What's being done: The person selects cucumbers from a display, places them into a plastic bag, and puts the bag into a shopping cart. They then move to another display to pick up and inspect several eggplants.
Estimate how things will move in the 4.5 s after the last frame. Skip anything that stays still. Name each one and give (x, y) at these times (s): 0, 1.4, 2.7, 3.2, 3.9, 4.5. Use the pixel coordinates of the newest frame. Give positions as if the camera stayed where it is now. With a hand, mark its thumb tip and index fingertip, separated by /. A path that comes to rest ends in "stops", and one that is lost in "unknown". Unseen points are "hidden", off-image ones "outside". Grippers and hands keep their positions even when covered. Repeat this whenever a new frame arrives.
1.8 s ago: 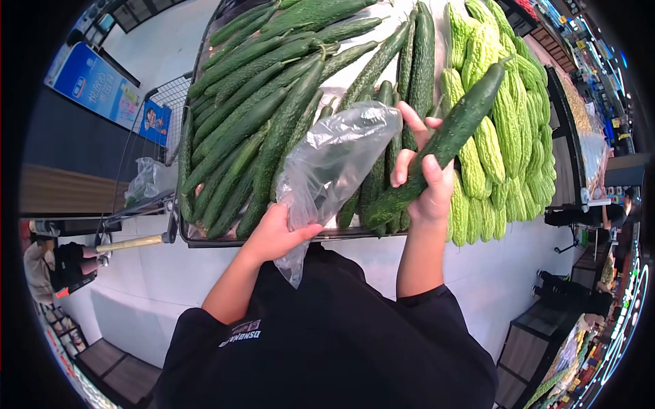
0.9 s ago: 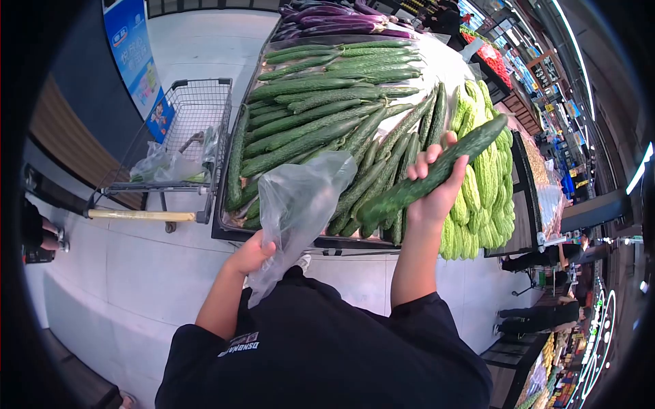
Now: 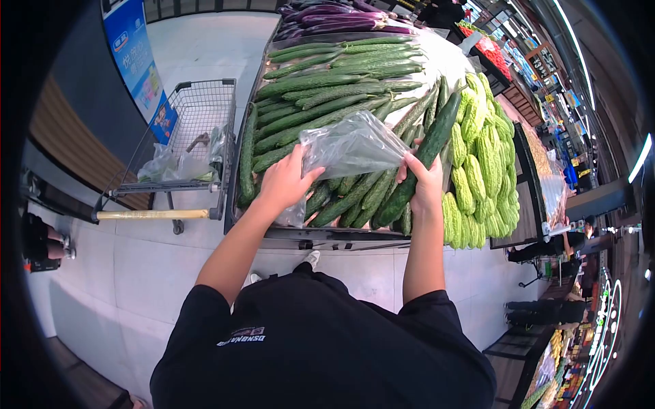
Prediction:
long green cucumber: (422, 162) (447, 139) (419, 145) (393, 149) (355, 179) (340, 189)
clear plastic bag: (343, 153) (363, 161) (357, 174) (356, 175) (345, 180) (350, 188)
left hand: (320, 173)/(302, 149) (341, 144)/(340, 140) (369, 141)/(367, 146) (364, 135)/(360, 141) (369, 144)/(366, 147) (364, 148)/(362, 147)
right hand: (406, 155)/(416, 142) (459, 133)/(445, 125) (439, 140)/(423, 129) (403, 140)/(387, 145) (374, 164)/(358, 175) (369, 176)/(358, 183)

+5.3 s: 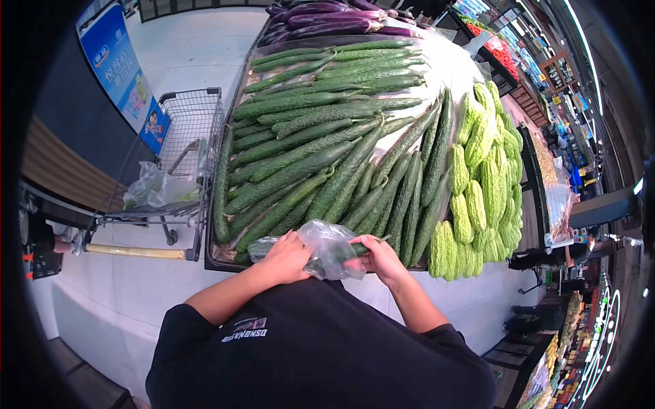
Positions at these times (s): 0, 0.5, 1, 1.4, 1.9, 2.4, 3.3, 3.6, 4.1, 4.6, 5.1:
long green cucumber: (307, 248) (301, 251) (287, 267) (297, 309) (260, 330) (181, 323) (108, 271) (105, 224) (160, 151) (190, 159) (192, 154)
clear plastic bag: (322, 248) (323, 240) (313, 250) (310, 296) (263, 322) (190, 323) (114, 281) (109, 235) (158, 152) (190, 150) (191, 145)
wire shopping cart with yellow handle: (172, 167) (172, 167) (172, 167) (172, 167) (172, 167) (172, 167) (172, 167) (172, 167) (172, 167) (162, 181) (164, 174)
left hand: (309, 275)/(309, 247) (308, 267)/(310, 243) (290, 278)/(310, 246) (284, 311)/(313, 290) (244, 334)/(266, 327) (190, 345)/(195, 323) (111, 292)/(112, 274) (103, 244)/(108, 225) (86, 202)/(82, 189) (94, 225)/(94, 224) (93, 220)/(94, 219)
right hand: (364, 236)/(352, 243) (375, 230)/(367, 228) (357, 276)/(384, 246) (333, 274)/(310, 251) (279, 309)/(267, 291) (189, 342)/(194, 304) (113, 304)/(121, 266) (105, 249)/(113, 235) (155, 156)/(166, 153) (187, 168)/(199, 148) (190, 175)/(197, 152)

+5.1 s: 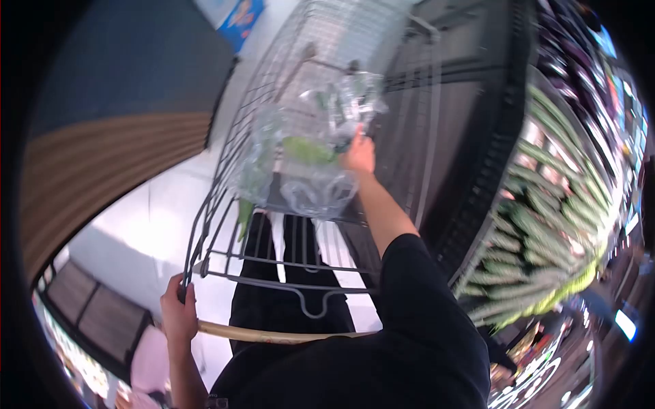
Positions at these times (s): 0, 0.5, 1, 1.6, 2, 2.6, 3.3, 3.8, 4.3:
long green cucumber: (353, 123) (344, 72) stops
clear plastic bag: (353, 105) (341, 53) stops
wire shopping cart with yellow handle: (312, 164) (333, 126) (334, 110) (335, 94) (352, 80) (359, 62) (361, 38) (365, 20) (369, 5)
left hand: (190, 288)/(187, 280) (191, 275)/(179, 261) (187, 227)/(179, 218) (189, 176)/(185, 182) (203, 128)/(189, 137) (242, 62)/(225, 67) (262, 23)/(246, 25) outside/(258, 1) outside
right hand: (343, 157)/(363, 125) (393, 297)/(417, 272) (394, 300)/(432, 271) (404, 252)/(435, 242) (407, 233)/(440, 219) (429, 195)/(458, 174) (455, 148)/(458, 147) (467, 117)/(467, 119) (478, 83)/(478, 85)

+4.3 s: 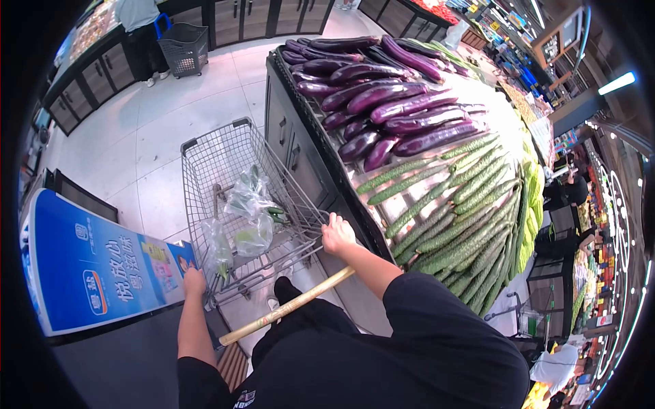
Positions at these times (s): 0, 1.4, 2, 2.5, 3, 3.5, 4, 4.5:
wire shopping cart with yellow handle: (242, 213) (220, 144) (210, 112) (204, 98) (204, 81) (206, 71) (209, 62) (213, 56)
left hand: (201, 270)/(196, 275) (171, 210)/(169, 221) (160, 159)/(160, 170) (156, 136)/(155, 147) (158, 115)/(155, 124) (159, 101)/(157, 109) (163, 85)/(160, 91) (171, 72)/(167, 77)
right hand: (327, 236)/(330, 232) (286, 162)/(288, 161) (269, 134)/(270, 132) (257, 118)/(259, 117) (247, 104)/(247, 102) (238, 93)/(241, 92) (232, 82)/(234, 82) (226, 76)/(228, 77)

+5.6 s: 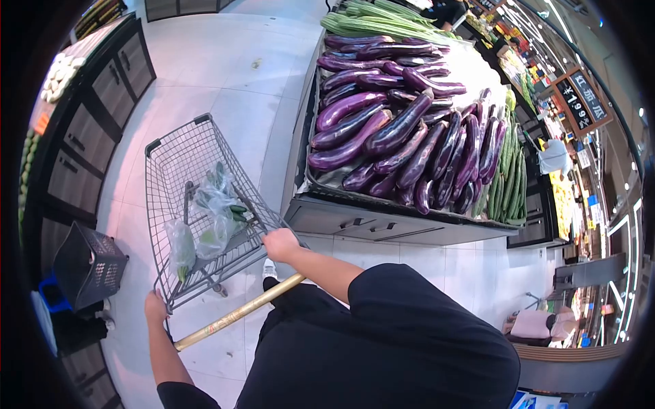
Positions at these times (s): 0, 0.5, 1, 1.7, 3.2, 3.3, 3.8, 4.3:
wire shopping cart with yellow handle: (203, 213) (203, 210) (199, 202) (198, 175) (235, 132) stops
thick dark purple eggplant: (402, 125) (402, 125) (402, 125) (402, 125) (409, 116) (412, 117) (426, 107) (420, 106)
left hand: (156, 289)/(159, 299) (155, 284)/(158, 294) (148, 273)/(151, 283) (133, 221)/(131, 232) (198, 127)/(193, 116) (230, 122)/(225, 109) (408, 101)/(406, 121) (426, 130)/(402, 109)
right hand: (273, 250)/(271, 247) (272, 249)/(270, 247) (263, 244)/(262, 239) (245, 208)/(244, 206) (400, 115)/(427, 114) (402, 117)/(431, 115) (449, 100)/(434, 88) (438, 103)/(411, 94)

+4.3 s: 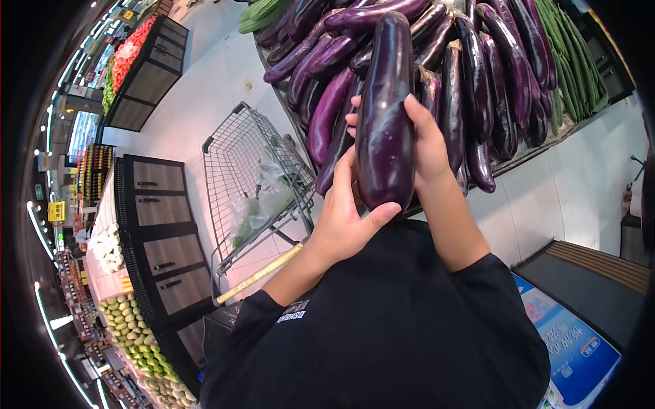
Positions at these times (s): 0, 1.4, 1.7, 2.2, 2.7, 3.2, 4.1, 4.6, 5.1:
thick dark purple eggplant: (388, 112) (435, 116) (435, 125) (427, 129) (464, 128) (413, 98) (398, 102) (392, 98) (392, 98)
glossy blackish-purple eggplant: (476, 80) (476, 80) (476, 80) (476, 80) (476, 80) (476, 80) (476, 68) (475, 69) (486, 99)
left hand: (401, 208)/(360, 143) (407, 215)/(408, 151) (382, 193)/(422, 166) (395, 218)/(425, 180) (431, 239)/(413, 158) (415, 178)/(390, 141) (393, 177)/(366, 139) (388, 176)/(365, 141) (384, 161)/(379, 135)
right hand: (413, 94)/(361, 97) (487, 88)/(418, 57) (475, 85)/(429, 73) (464, 82)/(415, 82) (503, 103)/(461, 78) (403, 105)/(442, 66) (468, 91)/(496, 69) (468, 88)/(493, 69) (517, 119)/(483, 87)

